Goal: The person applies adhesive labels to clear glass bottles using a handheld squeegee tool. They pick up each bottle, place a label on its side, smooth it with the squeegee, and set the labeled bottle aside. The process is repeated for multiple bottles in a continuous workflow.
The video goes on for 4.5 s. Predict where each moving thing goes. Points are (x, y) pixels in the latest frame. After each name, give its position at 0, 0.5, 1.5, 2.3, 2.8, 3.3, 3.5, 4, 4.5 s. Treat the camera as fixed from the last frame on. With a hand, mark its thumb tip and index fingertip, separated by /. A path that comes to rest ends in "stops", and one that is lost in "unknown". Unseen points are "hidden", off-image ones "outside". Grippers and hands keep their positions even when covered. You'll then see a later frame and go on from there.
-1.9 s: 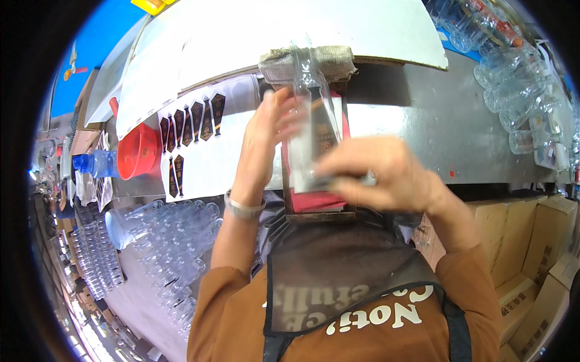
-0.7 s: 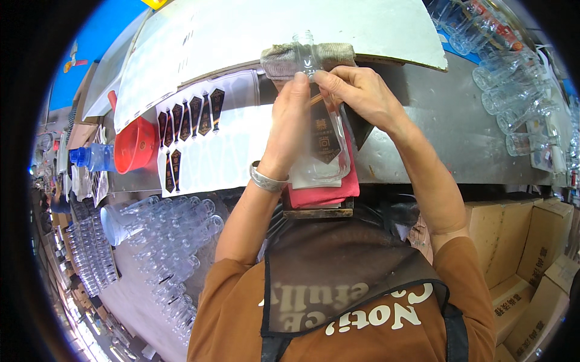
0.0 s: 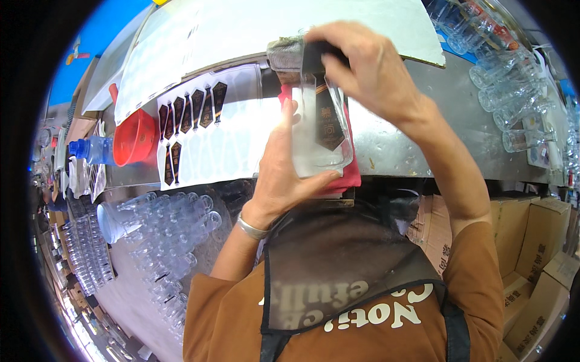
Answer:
clear glass bottle: (321, 113) (323, 112) (321, 98) (326, 101) stops
black squeegee card: (319, 58) (347, 67) hidden (382, 156) (387, 156) (397, 144) (400, 149) stops
white label backing sheet: (154, 56) (154, 56) (154, 56) (150, 60) (149, 62) (132, 62) (130, 65) (135, 62) (134, 64)
left hand: (330, 170)/(289, 101) (334, 173)/(280, 99) (334, 166)/(302, 111) (173, 78)/(172, 78) (133, 77)/(138, 74) (141, 68)/(127, 78) (144, 69)/(133, 81) (158, 65)/(144, 61) (168, 68)/(157, 59)
right hand: (328, 54)/(310, 36) (341, 65)/(331, 51) (352, 147)/(354, 129) (364, 114)/(366, 100) (373, 113)/(375, 102) (389, 99)/(390, 88) (393, 103)/(394, 94) (392, 105)/(394, 95) (391, 106)/(391, 99)

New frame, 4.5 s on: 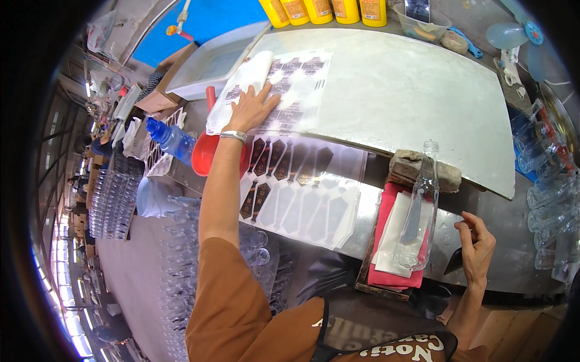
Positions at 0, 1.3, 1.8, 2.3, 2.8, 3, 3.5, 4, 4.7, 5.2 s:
black squeegee card: (455, 262) (460, 263) (457, 251) (480, 137) (467, 147) (433, 145) (484, 180) (462, 152) (449, 170) (470, 184)
white label backing sheet: (245, 80) (214, 80) (194, 66) (386, 94) (361, 129) (331, 111) (401, 92) (363, 83) (357, 107) (389, 111)
clear barcode label: hidden hidden (222, 79) (362, 96) (354, 121) (323, 116) (394, 119) (367, 90) (353, 102) (388, 111)
left hand: (278, 103)/(267, 86) (196, 76)/(198, 76) (174, 67)/(178, 64) (329, 115)/(279, 72) (302, 117)/(313, 110) (250, 107)/(260, 103) (227, 89)/(226, 86) (233, 116)/(276, 105) (208, 141)/(211, 137) (215, 116)/(211, 112)
right hand: (463, 224)/(465, 216) (467, 226)/(470, 216) (453, 203)/(450, 187) (441, 51)/(417, 43) (438, 79)/(421, 78) (407, 82)/(390, 84) (485, 102)/(468, 94) (454, 70)/(439, 68) (446, 90)/(435, 91) (473, 108)/(459, 106)

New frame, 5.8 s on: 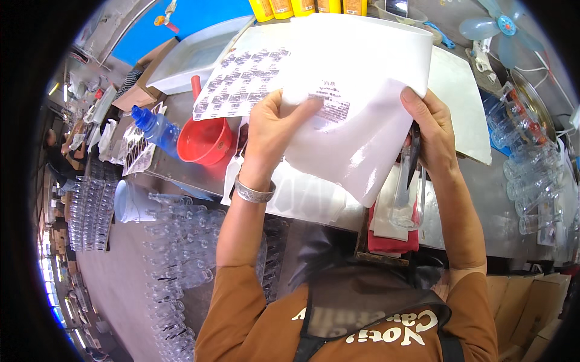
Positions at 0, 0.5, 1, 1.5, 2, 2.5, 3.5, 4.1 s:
black squeegee card: (413, 152) (444, 183) (538, 196) (578, 205) (429, 211) (453, 225) (419, 230) (421, 232)
white label backing sheet: (353, 104) (394, 123) (526, 141) hidden hidden hidden hidden hidden
clear barcode label: (329, 105) (336, 111) (363, 124) (391, 140) (416, 157) (442, 171) (407, 176) (406, 185)
left hand: (318, 103)/(312, 100) (331, 117)/(334, 117) (296, 143)/(303, 126) (317, 144)/(318, 131) (410, 174)/(416, 136) (393, 181)/(386, 138) (403, 190)/(410, 164) (402, 192)/(406, 166)
right hand: (406, 93)/(384, 87) (451, 126)/(427, 114) (561, 156)/(550, 150) unknown

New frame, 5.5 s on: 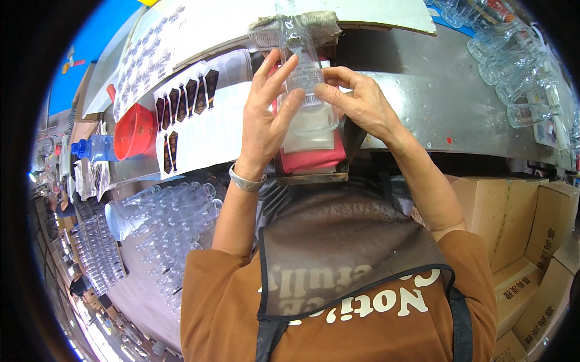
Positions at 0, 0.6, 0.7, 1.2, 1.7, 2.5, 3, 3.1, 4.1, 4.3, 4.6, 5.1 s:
clear glass bottle: (304, 74) (304, 74) (304, 74) (305, 81) (306, 79) (303, 78) (327, 69) (329, 69) (275, 130) (184, 228) (200, 253) hidden
black squeegee card: (353, 136) (371, 87) (352, 79) (326, 64) (292, 49) (336, 38) (356, 15) (357, 30) (444, 197) (367, 167) (304, 153) (284, 134)
clear barcode label: (306, 85) (310, 86) (308, 88) (309, 89) (314, 84) (304, 83) (319, 85) (324, 85) hidden hidden hidden hidden
left hand: (303, 93)/(293, 59) (302, 96)/(297, 60) (302, 97)/(297, 61) (326, 137)/(260, 72) (330, 138)/(257, 78) (293, 13)/outside outside outside (266, 88)/(237, 87) (133, 225)/(136, 232) (181, 247)/(182, 255) (192, 245)/(189, 251)
right hand: (314, 90)/(321, 74) (378, 58)/(367, 62) (357, 61)/(351, 55) (297, 78)/(286, 75) (303, 60)/(300, 51) (341, 43)/(341, 29) (377, 9)/(357, 1) (377, 16)/(358, 7) (460, 196)/(433, 171) (387, 167)/(356, 138) (310, 142)/(291, 128) (297, 132)/(276, 104)

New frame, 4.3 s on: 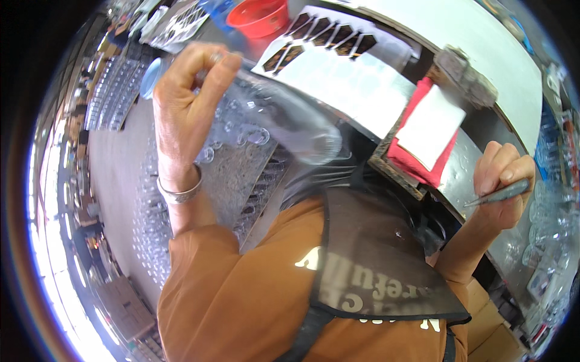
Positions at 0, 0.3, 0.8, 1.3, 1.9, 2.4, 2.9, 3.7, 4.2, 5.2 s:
clear glass bottle: (283, 116) (219, 158) hidden hidden hidden hidden hidden hidden hidden hidden
black squeegee card: (498, 194) (463, 155) (429, 130) (563, 234) (553, 237) (545, 239) (537, 239) (537, 209) (433, 181) (457, 195)
clear glass bottle: hidden hidden hidden (559, 223) (552, 215) (551, 220) (519, 168) (452, 104) (451, 100) (457, 101)
clear glass bottle: hidden hidden hidden (552, 244) (545, 237) (552, 237) (531, 201) (524, 170) stops
black tie-shaped label: (364, 45) (364, 45) (364, 45) (364, 45) (364, 45) (364, 45) (364, 45) (364, 45) (364, 45) (363, 58)
left hand: (242, 64)/(231, 74) (208, 138)/(202, 146) (214, 146)/(206, 149) (388, 9)/(393, 5) (499, 112)/(506, 114) (488, 124)/(492, 123) (488, 179)/(511, 139) (426, 147)/(437, 83) (408, 142)/(433, 97) (339, 87)/(338, 63)
right hand: (514, 200)/(502, 175) (481, 154)/(467, 135) (439, 138)/(437, 108) outside (570, 212)/(575, 220) (560, 222)/(563, 228) (557, 191)/(557, 188) (552, 173)/(565, 168) (440, 140)/(459, 120) (474, 160)/(476, 149)

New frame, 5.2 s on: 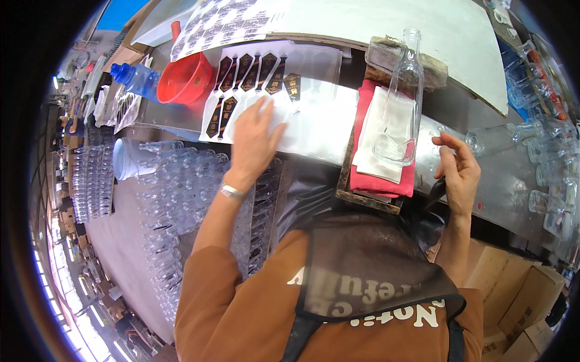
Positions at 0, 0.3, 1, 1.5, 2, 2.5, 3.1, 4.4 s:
black squeegee card: (436, 192) (436, 198) (433, 192) (431, 201) (427, 198) (429, 205) (434, 202) (423, 147)
black tie-shaped label: (293, 89) (300, 94) (297, 104) (297, 104) (300, 116) (302, 128) (344, 64) (413, 118)
left hand: (282, 127)/(272, 103) (300, 142)/(297, 118) (193, 59)/(195, 68) (279, 81)/(252, 68) (314, 99)/(304, 86) (308, 162)/(311, 136) (327, 71)/(334, 73) (402, 119)/(405, 77)
right hand: (443, 150)/(442, 135) (441, 155)/(441, 143) (439, 149)/(438, 138) (436, 161)/(435, 151) (434, 165)/(434, 155) (434, 166)/(434, 156) (439, 163)/(437, 153) (411, 84)/(410, 86)

